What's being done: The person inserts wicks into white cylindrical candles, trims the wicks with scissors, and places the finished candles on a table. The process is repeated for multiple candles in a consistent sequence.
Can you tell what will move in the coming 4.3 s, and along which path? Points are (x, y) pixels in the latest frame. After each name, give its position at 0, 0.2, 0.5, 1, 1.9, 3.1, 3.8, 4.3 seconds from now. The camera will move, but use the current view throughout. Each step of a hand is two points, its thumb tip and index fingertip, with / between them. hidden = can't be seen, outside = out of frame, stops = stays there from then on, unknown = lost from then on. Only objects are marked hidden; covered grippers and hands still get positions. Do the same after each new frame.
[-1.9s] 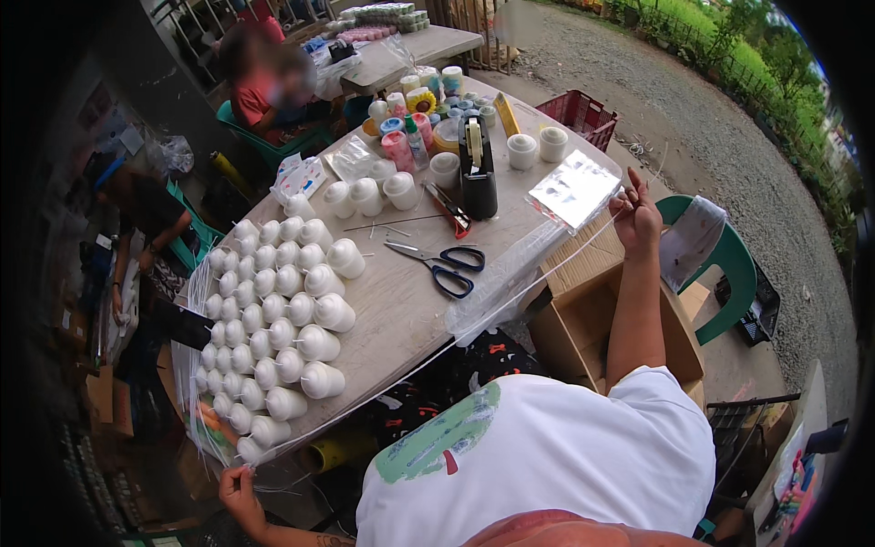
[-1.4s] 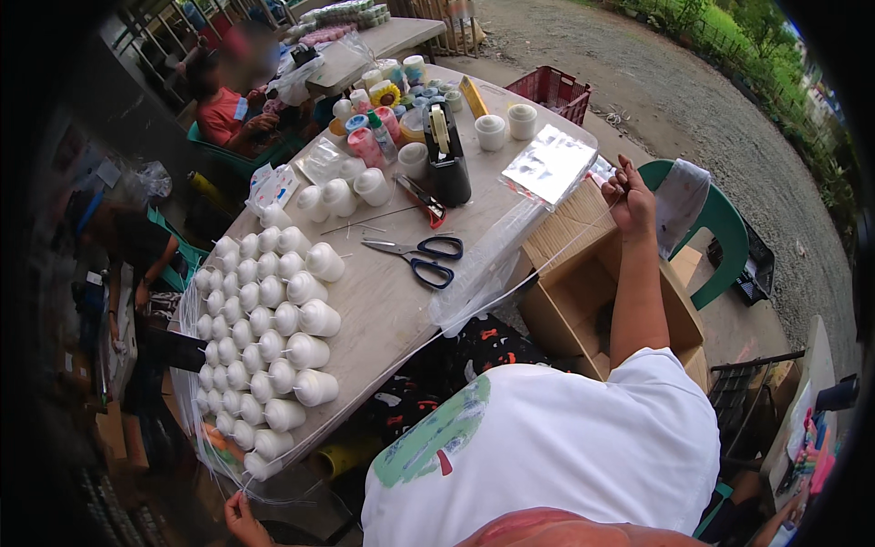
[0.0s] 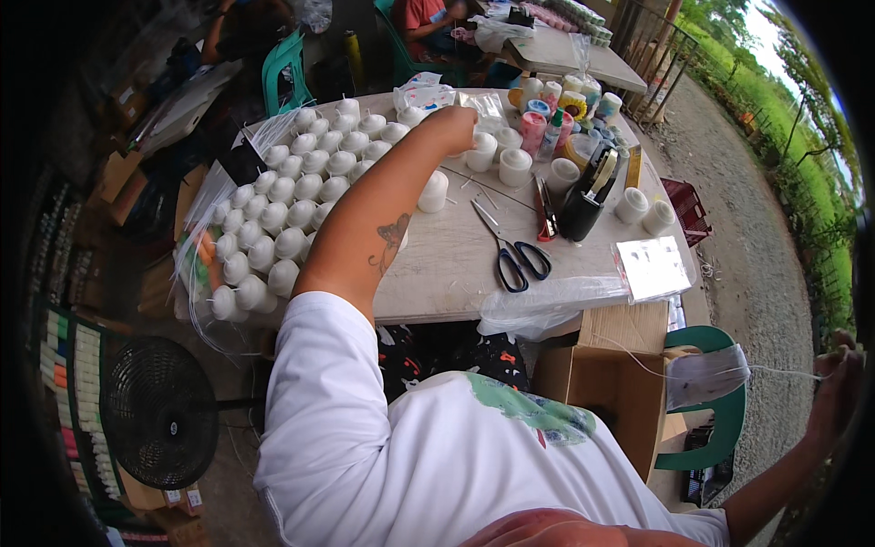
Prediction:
white cylindrical candle: hidden (453, 137) (450, 135) (464, 238) (465, 269) (455, 261) (470, 274) (474, 277)
long white wick string: (766, 369) (648, 370) (653, 375) (580, 313) (580, 327) (573, 324) stops
left hand: (473, 150)/(473, 123) (446, 156)/(452, 116) (453, 148)/(454, 119) (480, 262)/(463, 199) (449, 257)/(463, 243) (463, 274)/(445, 231) (439, 252)/(470, 254) (445, 259)/(472, 258)
right hand: (842, 361)/(842, 340) (651, 380)/(654, 374) (659, 371)/(661, 360) (552, 314)/(550, 301) (521, 319)/(528, 309) (517, 311)/(522, 306) (514, 313)/(519, 305) (507, 313)/(513, 305)

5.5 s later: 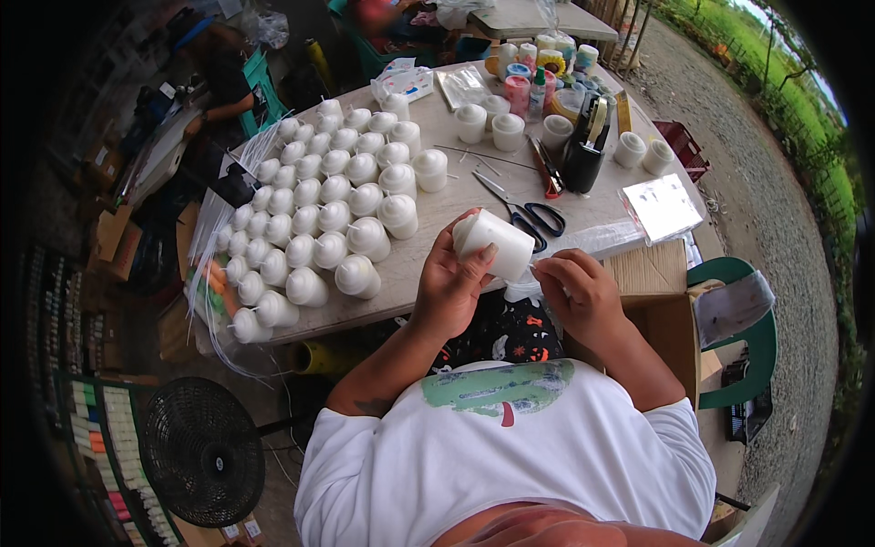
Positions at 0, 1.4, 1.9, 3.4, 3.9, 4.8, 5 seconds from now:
white cylindrical candle: (494, 246) (503, 277) (508, 320) (466, 336) (459, 330) stops
long white wick string: (537, 268) (461, 260) (355, 377) (472, 325) stops
left hand: (484, 250)/(477, 211) (458, 259)/(479, 241) (205, 426)/(210, 420) (486, 358)/(462, 302) (470, 348)/(460, 309) (462, 339)/(448, 301) (462, 338)/(448, 299)
right hand: (539, 277)/(540, 268) (504, 309)/(512, 246) (534, 321)/(511, 296) (484, 334)/(473, 326) (483, 348)/(477, 340) (489, 338)/(481, 330) (489, 337)/(481, 329)

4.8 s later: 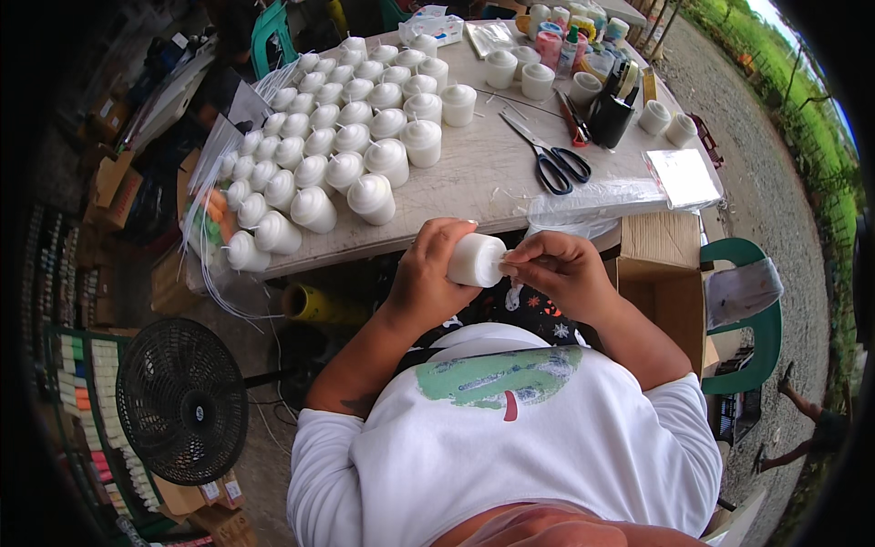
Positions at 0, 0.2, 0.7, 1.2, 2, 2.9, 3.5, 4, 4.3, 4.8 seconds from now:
left hand: (480, 273)/(473, 225) (481, 272)/(473, 223) (479, 268)/(471, 220) (478, 278)/(475, 226) (501, 313)/(498, 258) (480, 286)/(471, 235) (479, 283)/(470, 229) (476, 277)/(467, 226) (476, 276)/(471, 228) (486, 289)/(480, 242)

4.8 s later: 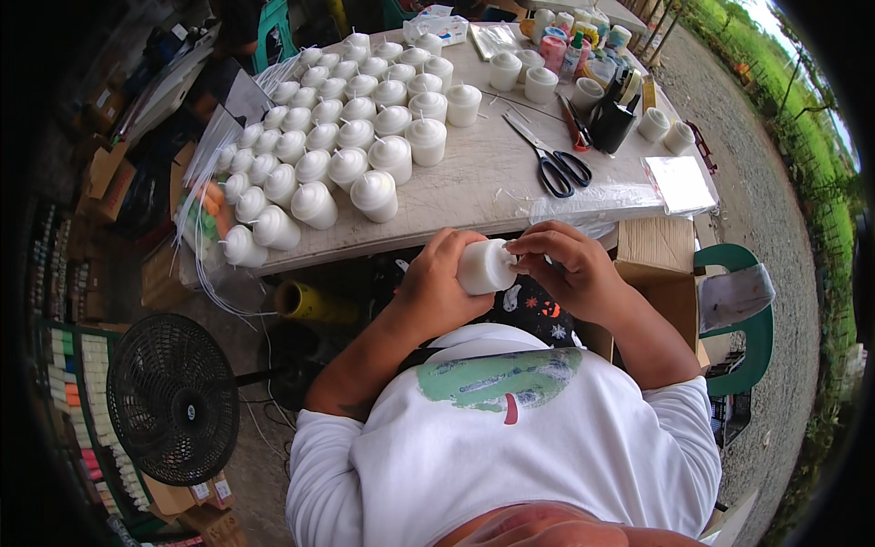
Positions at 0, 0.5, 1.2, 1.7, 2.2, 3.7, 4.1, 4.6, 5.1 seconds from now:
left hand: (488, 289)/(484, 242) (487, 288)/(482, 236) (488, 285)/(481, 239) (480, 284)/(472, 237) (502, 300)/(494, 252) (501, 281)/(487, 237) (498, 281)/(485, 238) (498, 286)/(485, 240) (500, 294)/(486, 242)
right hand: (524, 267)/(515, 252) (523, 273)/(517, 262) (528, 273)/(529, 258) (523, 273)/(518, 258) (513, 269)/(517, 257) (500, 253)/(505, 233) (500, 251)/(503, 234) (509, 258)/(513, 248) (511, 256)/(497, 240)

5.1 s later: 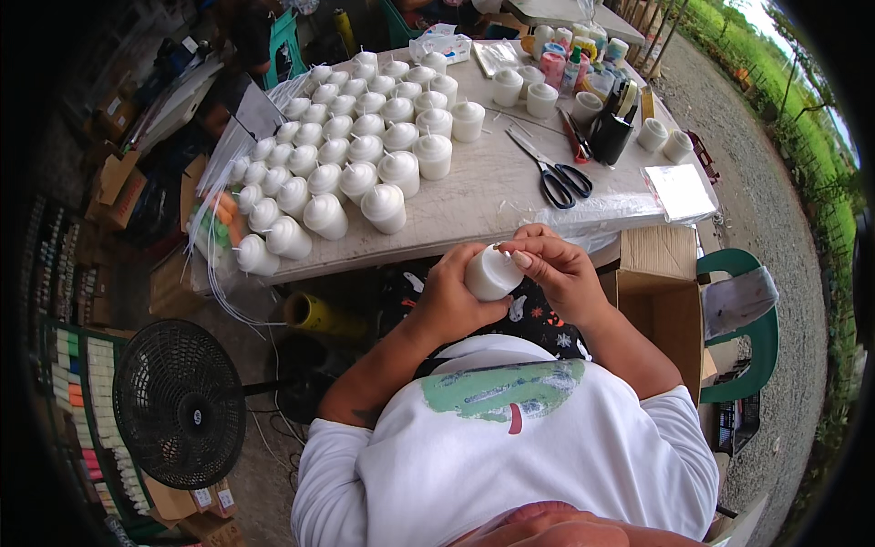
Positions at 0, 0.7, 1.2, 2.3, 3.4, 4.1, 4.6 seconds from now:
long white wick string: (502, 257) (506, 263) (512, 260) (509, 271) hidden (510, 274) (508, 273)
left hand: (505, 301)/(490, 251) (504, 302)/(490, 251) (504, 298)/(491, 251) (502, 329)/(508, 280) (496, 317)/(490, 266) (501, 308)/(493, 263) (501, 310)/(489, 259)
right hand: (514, 263)/(500, 248) (523, 276)/(516, 256) (529, 266)/(524, 252) (533, 286)/(515, 265) (546, 301)/(523, 282) (530, 287)/(515, 269) (522, 279)/(514, 269)

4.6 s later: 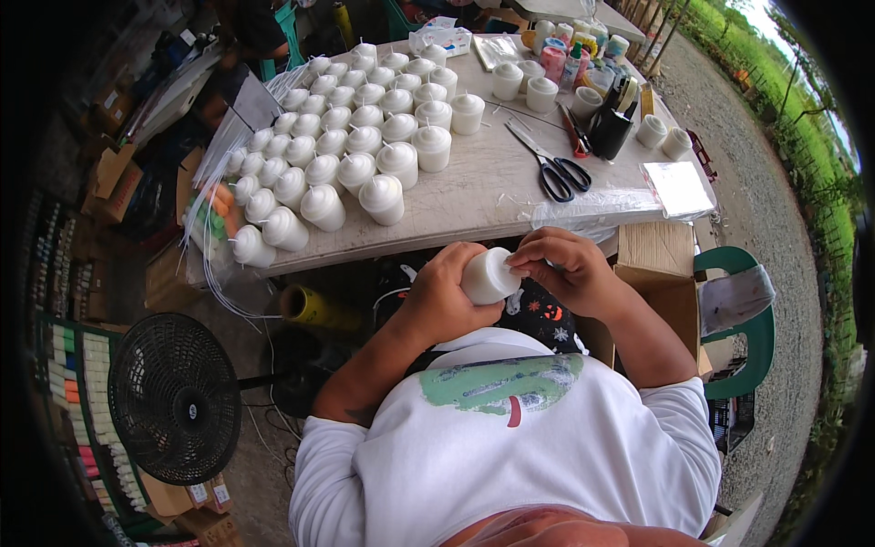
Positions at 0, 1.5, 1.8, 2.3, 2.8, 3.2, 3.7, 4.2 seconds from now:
white cylindrical candle: (489, 276) (488, 280) (477, 266) (473, 244) (494, 243) (499, 246) (494, 252) (492, 267)
long white wick string: (507, 265) (505, 279) (489, 264) (484, 239) (497, 240) (508, 241) (506, 253) (504, 265)
scissors with dark blue handles: (548, 163) (548, 163) (548, 163) (557, 170) (591, 217) (664, 252) (586, 227) (609, 234)
left hand: (500, 303)/(488, 251) (502, 300)/(495, 252) (494, 286)/(479, 240) (494, 265)/(475, 223) (515, 266)/(501, 222) (511, 271)/(498, 226) (513, 278)/(505, 232) (506, 283)/(497, 240)
right hand: (522, 272)/(513, 261) (512, 299)/(513, 266) (564, 186)/(568, 174) (565, 197)/(564, 189) (640, 254)/(659, 220) (601, 271)/(612, 238) (566, 270)/(575, 228) (556, 285)/(554, 249)

